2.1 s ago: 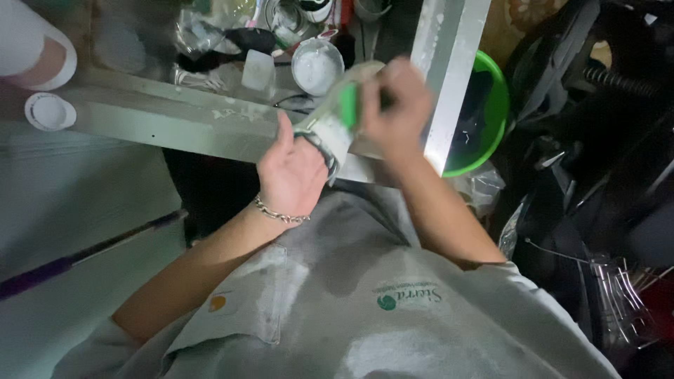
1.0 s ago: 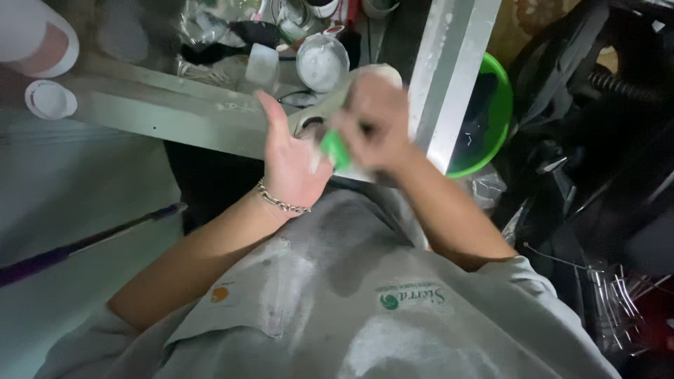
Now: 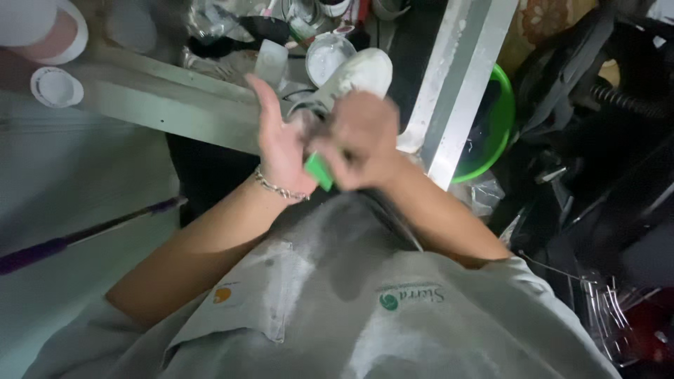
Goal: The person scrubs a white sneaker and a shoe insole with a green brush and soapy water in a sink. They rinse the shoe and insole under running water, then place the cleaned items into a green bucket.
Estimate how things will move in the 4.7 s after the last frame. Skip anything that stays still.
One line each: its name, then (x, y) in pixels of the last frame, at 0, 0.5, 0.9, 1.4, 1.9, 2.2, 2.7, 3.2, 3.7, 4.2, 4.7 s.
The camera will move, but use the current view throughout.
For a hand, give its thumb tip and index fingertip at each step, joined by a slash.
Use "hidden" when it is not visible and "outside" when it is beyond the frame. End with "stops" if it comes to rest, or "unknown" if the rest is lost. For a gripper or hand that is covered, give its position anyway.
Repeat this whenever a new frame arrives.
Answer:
white sneaker: (343, 89) (338, 93) (341, 85) (308, 122) (306, 126) (314, 126) (333, 143) (334, 148) (336, 150) (336, 153) (334, 167)
green scrub brush: (322, 168) (345, 125) (322, 162) (350, 47) (327, 63) (374, 75) (354, 76) (344, 92) (341, 103) (328, 119) (318, 138)
left hand: (249, 83)/(332, 107) (249, 91)/(290, 154) (281, 105)/(327, 109) (292, 121)/(266, 94) (328, 138)/(295, 119) (322, 126)/(308, 97) (330, 117)/(326, 96) (315, 125)/(313, 123) (316, 122)/(327, 120) (314, 118)/(323, 120) (330, 117)/(321, 118)
right hand: (323, 134)/(321, 150) (346, 90)/(361, 112) (317, 134)/(336, 148) (350, 58)/(353, 37) (321, 80)/(337, 63) (396, 58)/(372, 51) (356, 43)/(372, 70) (345, 54)/(357, 81) (342, 66)/(352, 92) (323, 82)/(337, 106) (308, 103)/(323, 121)

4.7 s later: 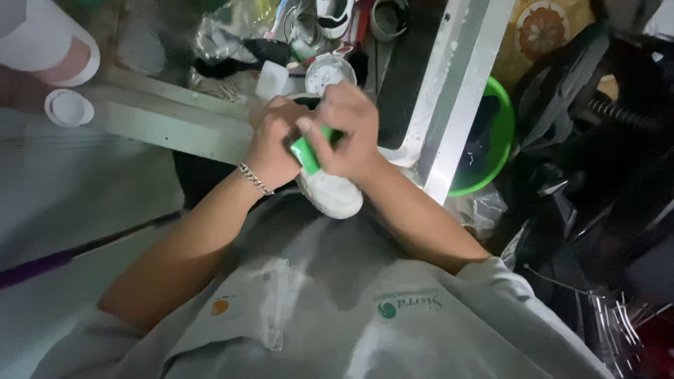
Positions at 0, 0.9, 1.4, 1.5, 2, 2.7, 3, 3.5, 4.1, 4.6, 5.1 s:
white sneaker: (329, 179) (332, 146) (327, 137) (327, 136) (325, 133) (323, 142) (320, 142) (320, 139) (337, 151) (342, 150) (328, 144)
green scrub brush: (310, 151) (333, 84) (337, 77) (342, 67) (356, 110) (358, 110) (357, 109) (357, 110) (347, 122) (355, 123) (343, 152)
left hand: (324, 131)/(315, 132) (297, 150)/(311, 106) (258, 129)/(303, 107) (245, 126)/(328, 82) (283, 118)/(302, 83) (318, 146)/(310, 112) (312, 149)/(303, 123) (310, 139)/(312, 115) (323, 159)/(312, 163) (319, 163)/(337, 130) (326, 165)/(338, 141)
right hand: (299, 118)/(315, 135) (322, 101)/(338, 77) (336, 89)/(334, 65) (355, 80)/(349, 45) (336, 125)/(352, 82) (339, 120)/(353, 87) (337, 120)/(352, 86) (342, 123)/(355, 86) (354, 87)/(365, 106) (360, 88)/(374, 108) (338, 120)/(352, 135)

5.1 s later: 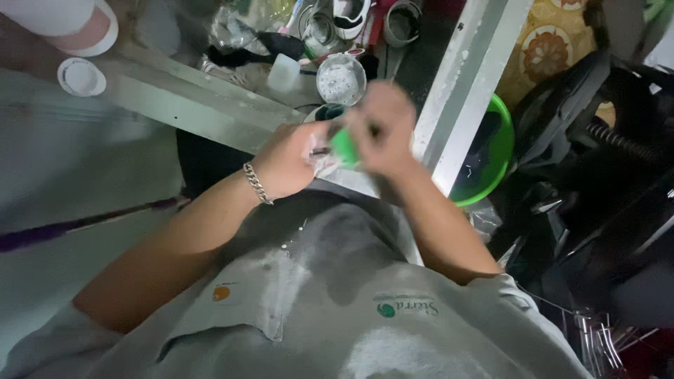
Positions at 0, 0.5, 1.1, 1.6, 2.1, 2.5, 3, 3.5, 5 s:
white sneaker: (332, 137) (344, 131) (321, 136) (293, 117) (322, 113) (324, 112) (331, 102) (330, 90) (319, 92)
green scrub brush: (347, 144) (326, 162) (389, 41) (391, 51) (394, 67) (361, 99) (365, 109) (340, 131) (403, 149)
left hand: (328, 157)/(342, 135) (320, 160)/(342, 144) (273, 162)/(287, 132) (248, 145)/(243, 142) (303, 120)/(316, 119) (320, 156)/(316, 123) (328, 149)/(343, 120) (337, 149)/(337, 145) (325, 157)/(336, 125)
right hand: (345, 112)/(357, 129) (316, 138)/(326, 145) (413, 23)/(394, 38) (327, 106)/(335, 111) (422, 90)/(416, 64) (369, 88)/(375, 101) (377, 92)/(381, 113) (335, 116)/(346, 135) (361, 118)/(369, 134)

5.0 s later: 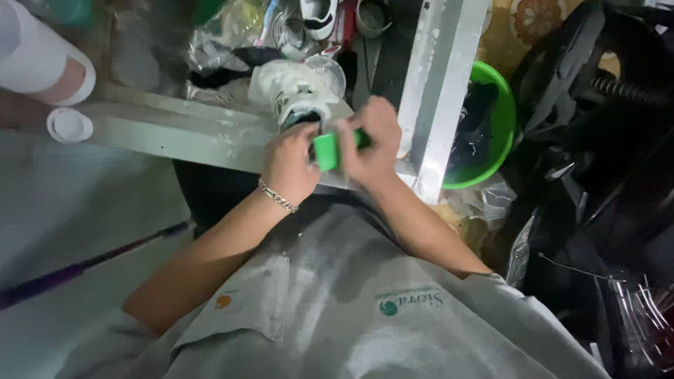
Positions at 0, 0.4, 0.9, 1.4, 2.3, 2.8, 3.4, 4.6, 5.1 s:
white sneaker: (297, 100) (326, 97) (333, 92) (318, 97) (292, 86) (220, 24) outside outside (303, 8)
green scrub brush: (332, 148) (385, 107) (386, 108) (365, 123) (370, 39) (372, 13) (368, 6) stops
black long-handled brush: hidden hidden hidden hidden hidden hidden hidden (326, 77) (324, 59)
left hand: (314, 161)/(319, 129) (341, 132)/(338, 102) (340, 129)/(328, 103) (320, 133)/(310, 101) (241, 110)/(213, 80) (210, 43)/(228, 32) outside (265, 1)/outside (298, 13)/(306, 15)
right hand: (335, 118)/(347, 133) (414, 82)/(408, 102) (420, 75)/(407, 102) (394, 87)/(384, 111) (319, 102)/(304, 108) (357, 29)/(368, 48) (367, 72)/(369, 75) (355, 96)/(347, 76) (323, 57)/(320, 53)

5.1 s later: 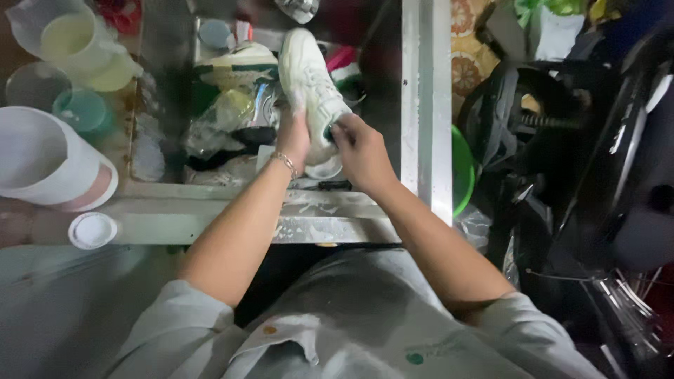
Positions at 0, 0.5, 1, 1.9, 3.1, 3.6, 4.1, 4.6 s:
white sneaker: (313, 93) (306, 76) (322, 76) (322, 75) (309, 71) (329, 76) (321, 75) (317, 76)
black long-handled brush: (339, 131) (336, 131) (345, 114) (340, 123) (334, 108) (354, 121) (339, 116) (336, 114)
left hand: (312, 97)/(312, 97) (295, 72)/(307, 69) (307, 64)/(327, 65) (304, 62)/(320, 70) (296, 54)/(318, 67) (329, 84)/(332, 81) (306, 67)/(329, 65) (301, 59)/(323, 76)
right hand: (340, 129)/(334, 127) (343, 146)/(338, 149) (352, 120)/(348, 108) (347, 139)/(343, 119) (335, 114)/(333, 100) (352, 117)/(353, 123) (351, 128)/(342, 111) (342, 114)/(339, 111)

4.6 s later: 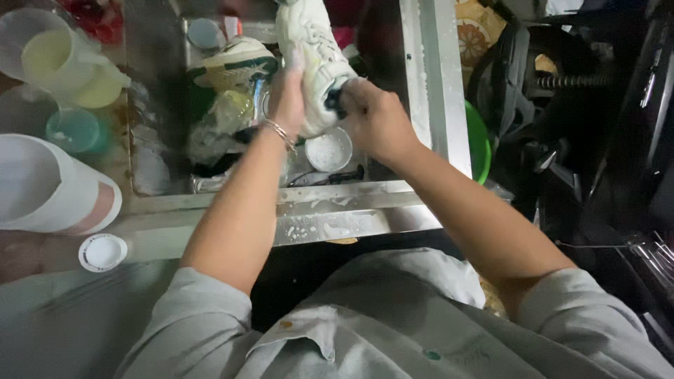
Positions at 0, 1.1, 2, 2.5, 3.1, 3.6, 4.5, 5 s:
white sneaker: (314, 63) (323, 75) (315, 78) (318, 80) (317, 84) (331, 81) (315, 79) (319, 81)
black long-handled brush: (339, 102) (347, 132) (344, 129) (341, 138) (346, 117) (352, 113) (342, 103) (342, 109)
left hand: (295, 47)/(321, 63) (308, 55)/(319, 77) (299, 56)/(314, 76) (307, 58)/(316, 79) (298, 59)/(304, 99) (310, 62)/(341, 85) (298, 53)/(317, 61) (310, 65)/(322, 81)
right hand: (345, 101)/(342, 98) (362, 148)/(351, 133) (352, 141)/(359, 154) (351, 140)/(338, 138) (353, 139)/(348, 119) (358, 117)/(356, 127) (344, 104)/(332, 92) (343, 106)/(340, 114)

